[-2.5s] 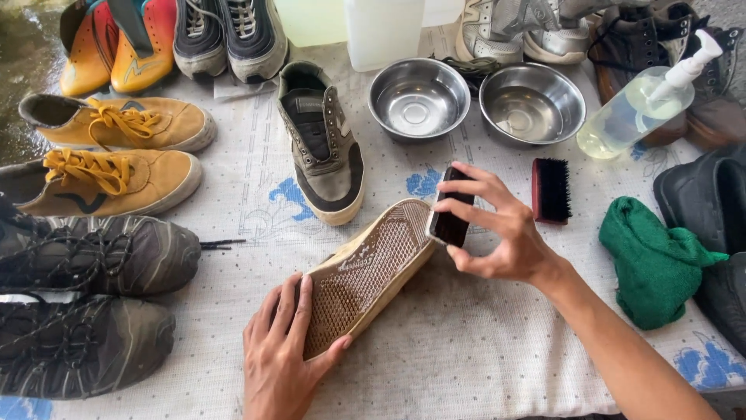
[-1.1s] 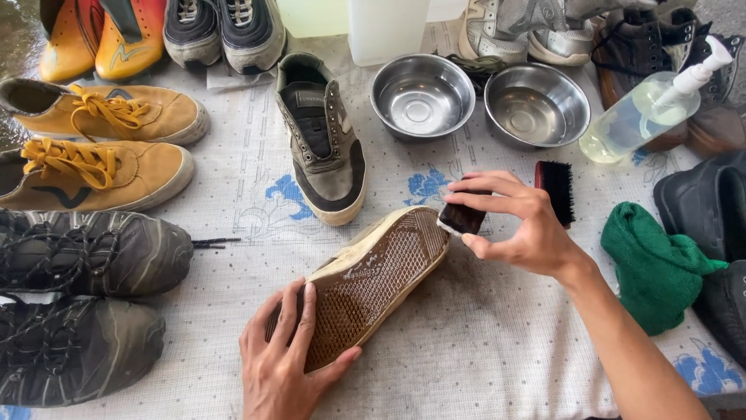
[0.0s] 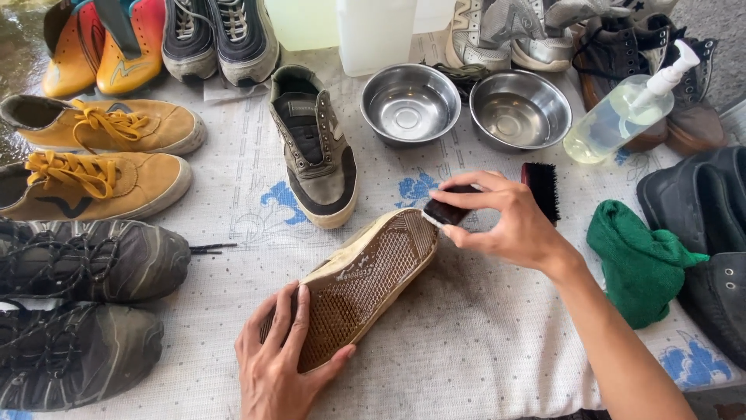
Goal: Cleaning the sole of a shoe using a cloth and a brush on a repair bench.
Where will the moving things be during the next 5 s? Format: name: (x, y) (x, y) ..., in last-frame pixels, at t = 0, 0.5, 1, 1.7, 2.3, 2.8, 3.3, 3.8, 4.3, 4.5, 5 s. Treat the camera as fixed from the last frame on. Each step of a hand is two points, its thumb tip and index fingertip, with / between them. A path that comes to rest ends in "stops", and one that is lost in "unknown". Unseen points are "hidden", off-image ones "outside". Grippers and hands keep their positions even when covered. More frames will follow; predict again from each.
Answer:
sneaker with brown textured sole: (352, 289) (352, 289) (321, 282) (320, 279) (324, 279) (341, 267) (398, 227) (375, 250) (348, 263) (354, 258) (362, 257)
dark brush with white bristles: (449, 205) (459, 223) (423, 272) (420, 230) (431, 238) (462, 297) (510, 301) (504, 344) (427, 353) (408, 375) (422, 369)
left hand: (351, 346)/(304, 289) (341, 350)/(302, 289) (277, 334)/(266, 249) (280, 330)/(279, 248) (286, 349)/(276, 246) (248, 278)/(325, 202) (349, 193)/(430, 192) (345, 209)/(413, 208) (317, 257)/(332, 164) (324, 216)/(338, 182) (339, 217)/(347, 185)
right hand: (448, 229)/(433, 197) (471, 260)/(441, 200) (428, 316)/(408, 261) (427, 268)/(406, 226) (445, 283)/(414, 228) (492, 343)/(436, 279) (540, 366)/(487, 282) (534, 408)/(484, 325) (409, 392)/(431, 332) (377, 412)/(402, 368) (383, 385)/(412, 355)

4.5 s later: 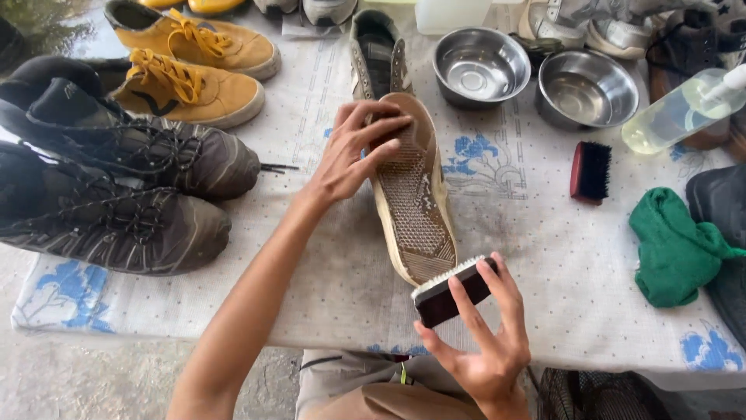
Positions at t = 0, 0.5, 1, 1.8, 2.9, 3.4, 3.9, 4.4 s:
dark brush with white bristles: (455, 292) (468, 290) (451, 292) (437, 294) (449, 245) (449, 230) (451, 236) (453, 230)
left hand: (397, 143)/(408, 121) (404, 152)/(412, 127) stops
right hand: (420, 319)/(451, 284) (426, 301)/(462, 275) (406, 310)/(444, 279) (394, 302)/(424, 281) (435, 286)/(427, 239) (441, 276)/(423, 234) (443, 280)/(425, 237) (447, 274)/(428, 231)

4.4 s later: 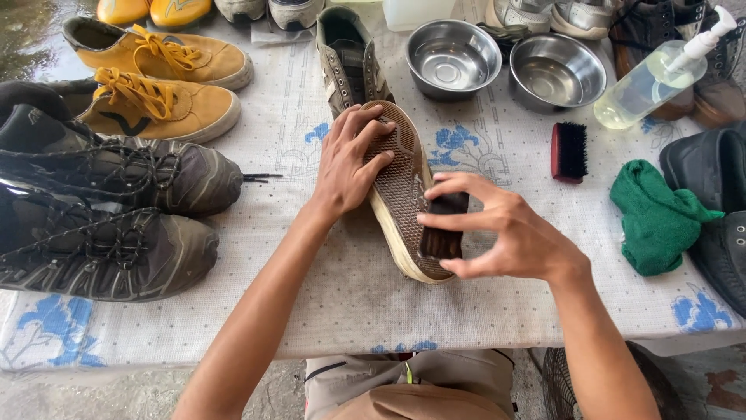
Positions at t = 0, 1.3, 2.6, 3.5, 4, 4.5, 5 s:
dark brush with white bristles: (444, 222) (420, 191) (421, 194) (408, 191) (406, 223) (431, 251) (462, 260)
left hand: (392, 152)/(393, 130) (393, 153)/(393, 130) (391, 154)/(393, 130) (389, 153)/(393, 129) (375, 141)/(391, 130) (382, 141)/(395, 132) (382, 143)/(394, 134)
right hand: (443, 266)/(419, 225) (408, 224)/(393, 187) (422, 231)/(394, 203) (403, 227)/(385, 189) (417, 263)/(384, 239) (442, 298)/(407, 279) (439, 297)/(440, 262)

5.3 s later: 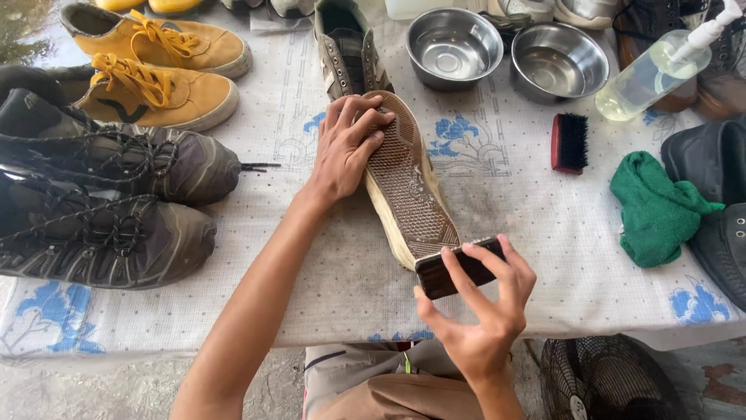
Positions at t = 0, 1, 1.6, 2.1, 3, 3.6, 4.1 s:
dark brush with white bristles: (460, 267) (472, 256) (474, 229) (461, 188) (460, 190) (477, 191) (458, 194)
left hand: (380, 131)/(391, 121) (378, 130)/(390, 122) (377, 134)/(390, 122) (378, 134)/(389, 123) (378, 134)/(391, 123) (376, 133)/(394, 114) (387, 130)/(411, 105)
right hand: (430, 277)/(454, 248) (445, 289)/(466, 252) (467, 277)/(459, 237) (458, 232)/(446, 190) (452, 231)/(437, 195) (470, 238)/(463, 183) (461, 243)/(439, 175)

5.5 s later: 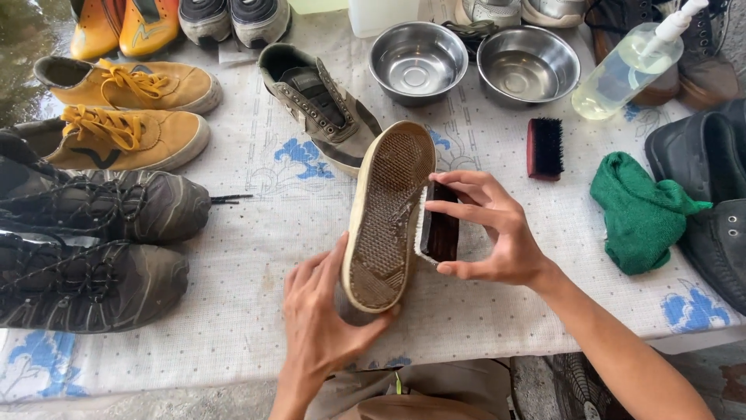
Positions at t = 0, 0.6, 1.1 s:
dark brush with white bristles: (438, 223) (397, 217) (415, 193)
left hand: (396, 311)/(341, 237) (386, 296)/(322, 252) (379, 296)/(317, 247)
right hand: (437, 269)/(429, 208) (392, 262)/(385, 214) (401, 223)/(402, 185)

